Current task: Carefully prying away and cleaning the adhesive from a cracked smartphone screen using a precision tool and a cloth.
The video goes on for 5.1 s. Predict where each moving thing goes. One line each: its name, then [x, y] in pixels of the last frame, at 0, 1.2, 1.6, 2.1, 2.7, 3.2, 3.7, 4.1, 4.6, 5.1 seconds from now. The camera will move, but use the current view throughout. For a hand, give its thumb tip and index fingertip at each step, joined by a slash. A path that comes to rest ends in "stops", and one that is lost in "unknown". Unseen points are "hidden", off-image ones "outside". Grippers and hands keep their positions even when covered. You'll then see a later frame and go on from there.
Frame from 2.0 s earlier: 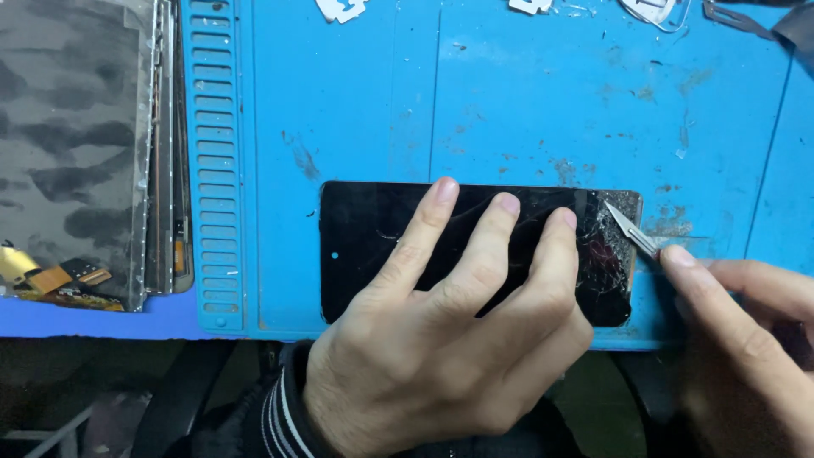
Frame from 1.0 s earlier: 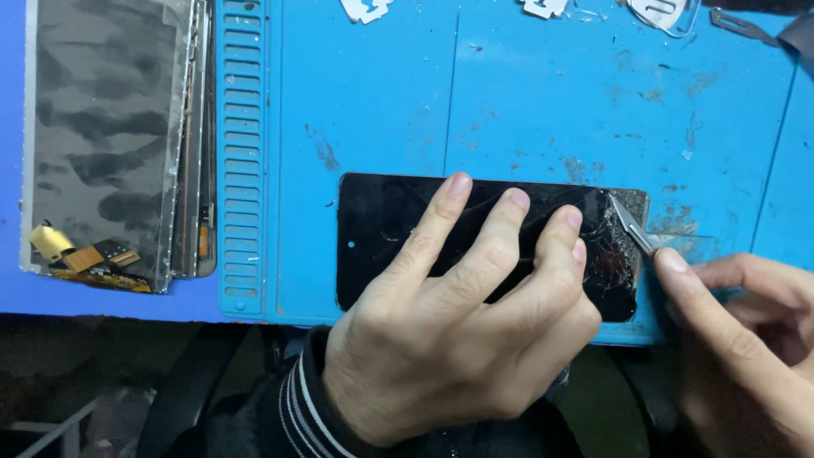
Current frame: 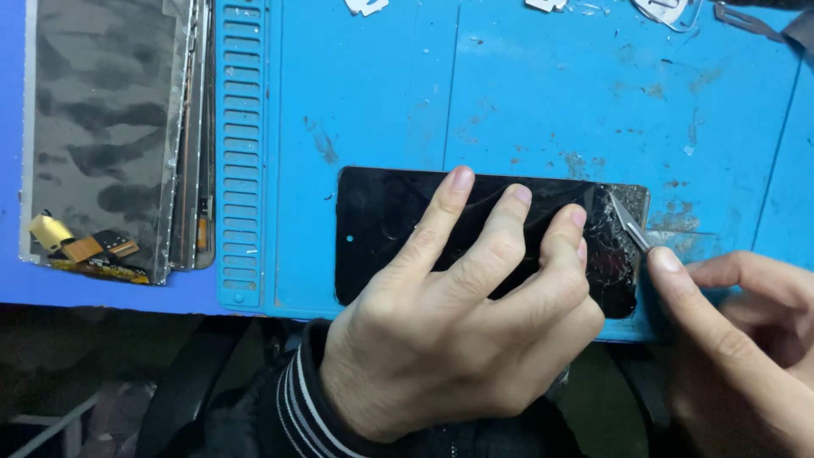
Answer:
metal scalpel: [639, 238] [636, 241] [632, 234] [630, 235] [637, 235] [630, 230] [639, 235] [629, 230] [623, 224] [706, 243]
left hand: [577, 260]/[557, 268] [572, 260]/[552, 264] [566, 252]/[546, 260] [561, 243]/[543, 257] [567, 249]/[549, 258] [568, 253]/[548, 261] [557, 250]/[543, 258] [560, 253]/[545, 258] [564, 252]/[544, 264] [561, 255]/[540, 264]
right hand: [645, 330]/[644, 276] [653, 345]/[639, 285] [649, 335]/[625, 265] [669, 311]/[646, 272] [660, 332]/[650, 270] [649, 324]/[643, 261] [675, 340]/[658, 273] [662, 345]/[630, 257] [633, 351]/[607, 260] [713, 294]/[742, 239]

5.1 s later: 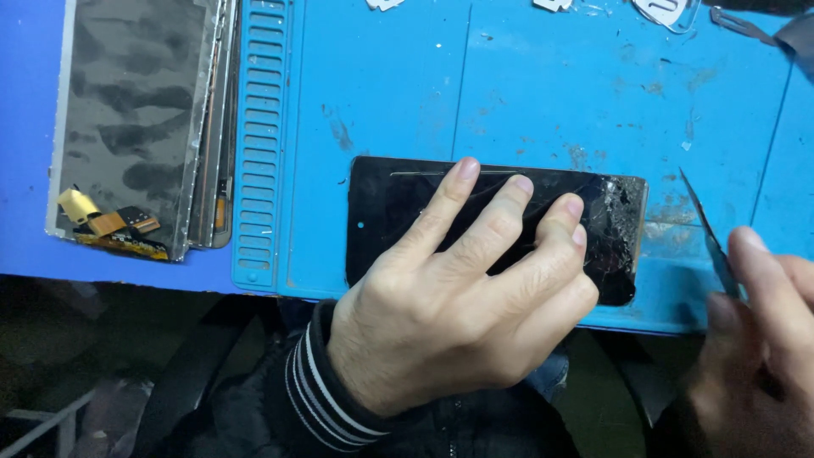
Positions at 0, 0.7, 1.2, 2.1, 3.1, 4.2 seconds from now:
metal scalpel: [715, 248] [646, 242] [651, 219] [681, 203] [630, 220] [752, 240]
left hand: [576, 248]/[556, 255] [579, 249]/[557, 258] [576, 248]/[564, 250] [659, 378]/[640, 199] [653, 264]/[675, 204] [585, 388]/[589, 316]
right hand: [723, 299]/[750, 244] [670, 298]/[676, 275] [679, 287]/[680, 247] [736, 293]/[710, 223] [659, 249]/[637, 239] [786, 269]/[769, 204]

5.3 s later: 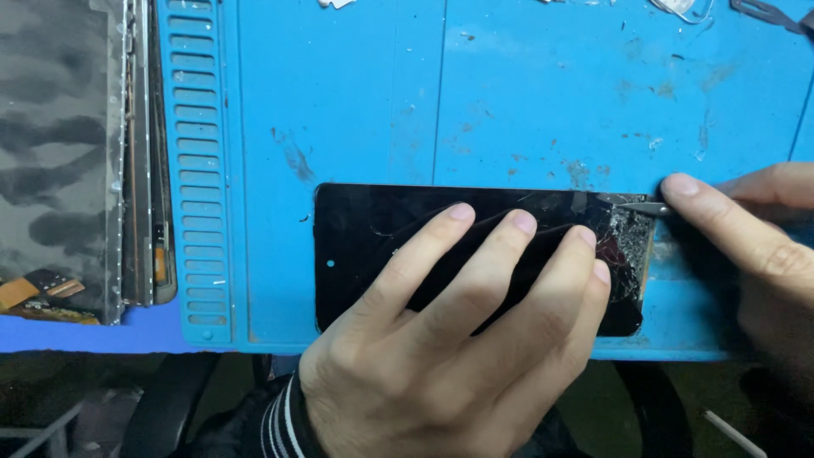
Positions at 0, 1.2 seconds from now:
left hand: [577, 292]/[593, 276] [574, 294]/[589, 258]

